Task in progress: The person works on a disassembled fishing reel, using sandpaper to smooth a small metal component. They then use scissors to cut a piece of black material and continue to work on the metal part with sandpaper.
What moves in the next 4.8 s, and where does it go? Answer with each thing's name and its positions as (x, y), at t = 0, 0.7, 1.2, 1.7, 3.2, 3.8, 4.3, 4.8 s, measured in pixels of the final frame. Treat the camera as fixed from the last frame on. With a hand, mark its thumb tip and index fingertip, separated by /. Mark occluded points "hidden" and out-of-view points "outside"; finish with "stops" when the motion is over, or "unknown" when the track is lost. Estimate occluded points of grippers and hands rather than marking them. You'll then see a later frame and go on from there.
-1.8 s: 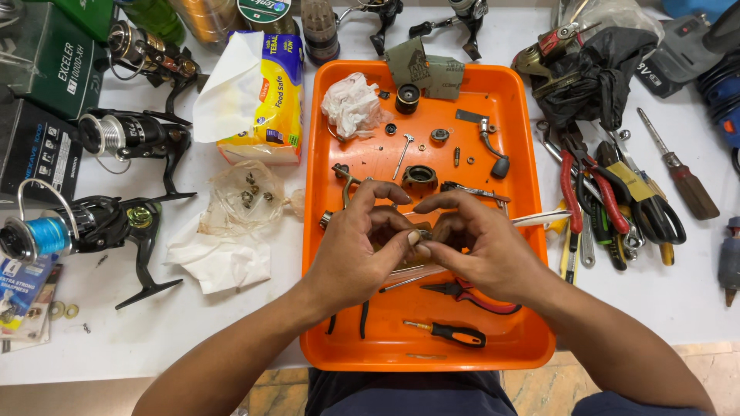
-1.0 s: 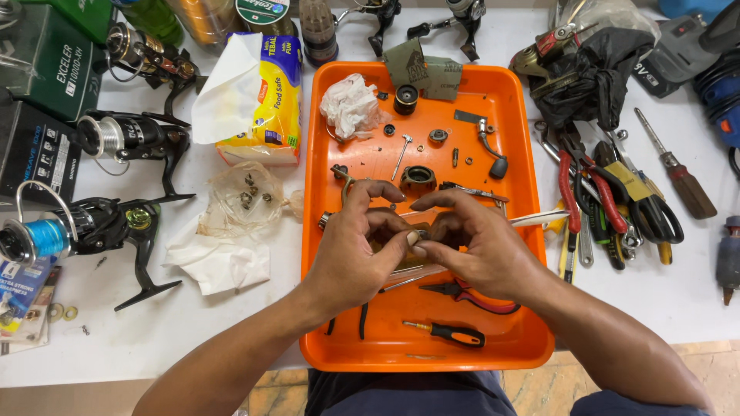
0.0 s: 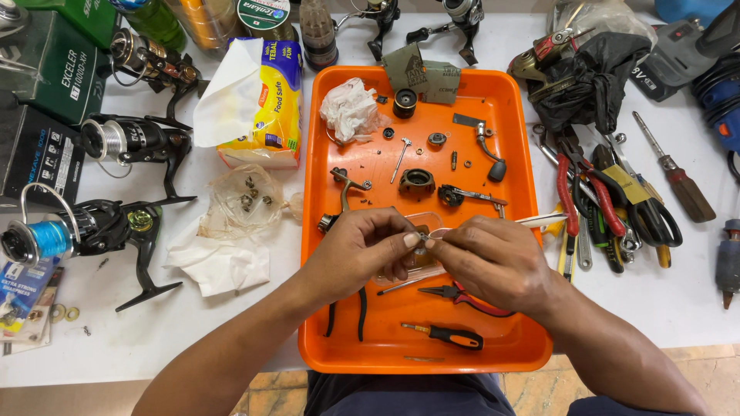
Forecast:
right hand: (432, 245)/(424, 250) (431, 250)/(432, 242) (427, 256)/(429, 253) (432, 250)/(435, 243) (428, 256)/(431, 252) (427, 260)/(430, 256) (432, 254)/(435, 251) (427, 261)/(429, 257)

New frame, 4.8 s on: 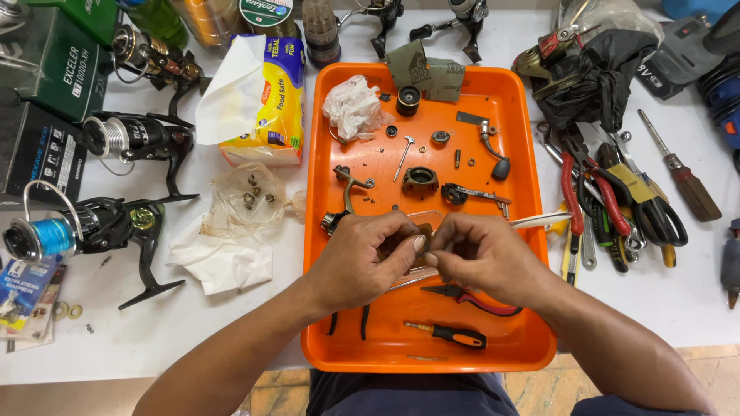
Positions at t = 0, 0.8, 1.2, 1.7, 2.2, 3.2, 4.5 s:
right hand: (429, 259)/(431, 255) (431, 255)/(433, 251) (432, 253)/(434, 250) (433, 250)/(437, 248) (428, 257)/(432, 254) (429, 255)/(430, 251) (430, 244)/(431, 242)

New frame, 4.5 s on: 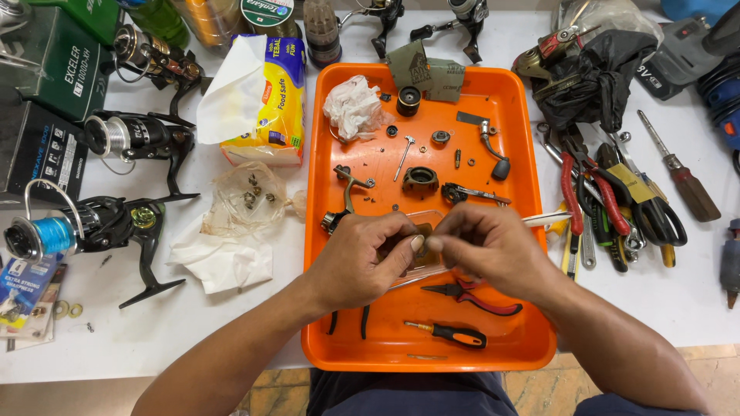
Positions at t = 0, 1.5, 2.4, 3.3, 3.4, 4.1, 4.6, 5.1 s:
right hand: (431, 245)/(432, 243) (440, 236)/(439, 230) (438, 242)/(440, 232) (441, 238)/(440, 233) (436, 239)/(438, 235) (435, 231)/(437, 229) stops

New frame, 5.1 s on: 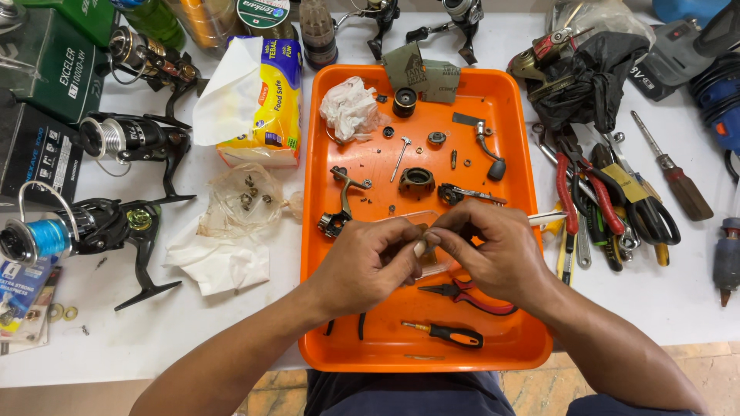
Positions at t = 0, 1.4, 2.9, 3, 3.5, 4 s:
small round metal reel part: (423, 239) (423, 239) (417, 229) (413, 227) (421, 234) (418, 236)
thin metal ring: hidden hidden (440, 233) (441, 233) (424, 233) hidden
left hand: (423, 246)/(426, 254) (422, 245)/(428, 252) (408, 234)/(417, 243) (405, 231)/(410, 241) (417, 244)/(421, 247) (411, 238)/(419, 248)
right hand: (428, 230)/(433, 228) (429, 230)/(434, 230) (443, 221)/(445, 225) (454, 214)/(451, 216) (433, 230)/(435, 222) (431, 229)/(432, 223)

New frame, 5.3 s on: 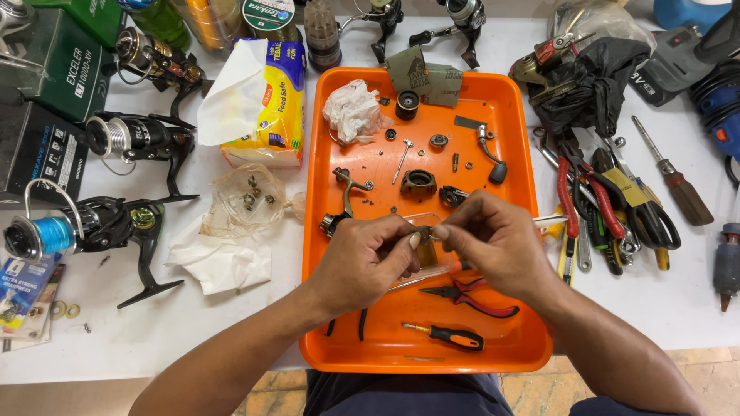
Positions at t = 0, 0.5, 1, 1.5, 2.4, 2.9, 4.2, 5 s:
right hand: (436, 229)/(444, 227) (433, 237)/(436, 231) (438, 232)/(441, 229) (432, 242)/(435, 239) (440, 233)/(444, 232) (432, 245)/(435, 242) (436, 238)/(442, 235) (439, 236)/(443, 233)

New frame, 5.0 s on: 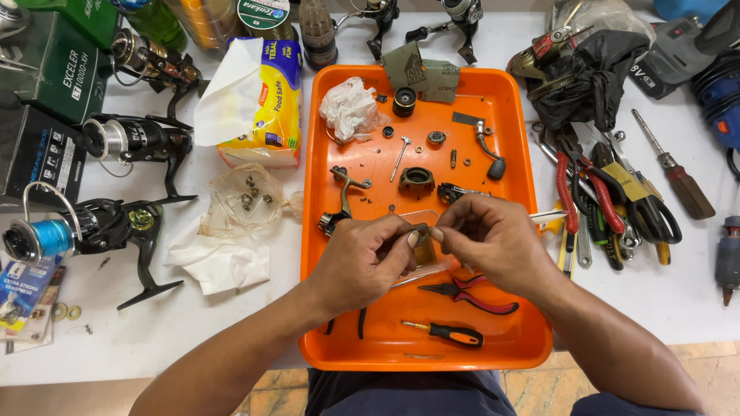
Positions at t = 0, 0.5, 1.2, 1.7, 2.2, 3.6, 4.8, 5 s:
left hand: (413, 234)/(420, 245) (412, 238)/(417, 253) (416, 241)/(420, 247) (415, 248)/(423, 254) (405, 234)/(413, 243) (418, 241)/(419, 250) (424, 250)/(419, 256) (423, 247)/(419, 253)
right hand: (437, 233)/(440, 230) (450, 225)/(452, 221) (435, 235)/(437, 231) (428, 241)/(429, 237) (433, 242)/(435, 238) stops

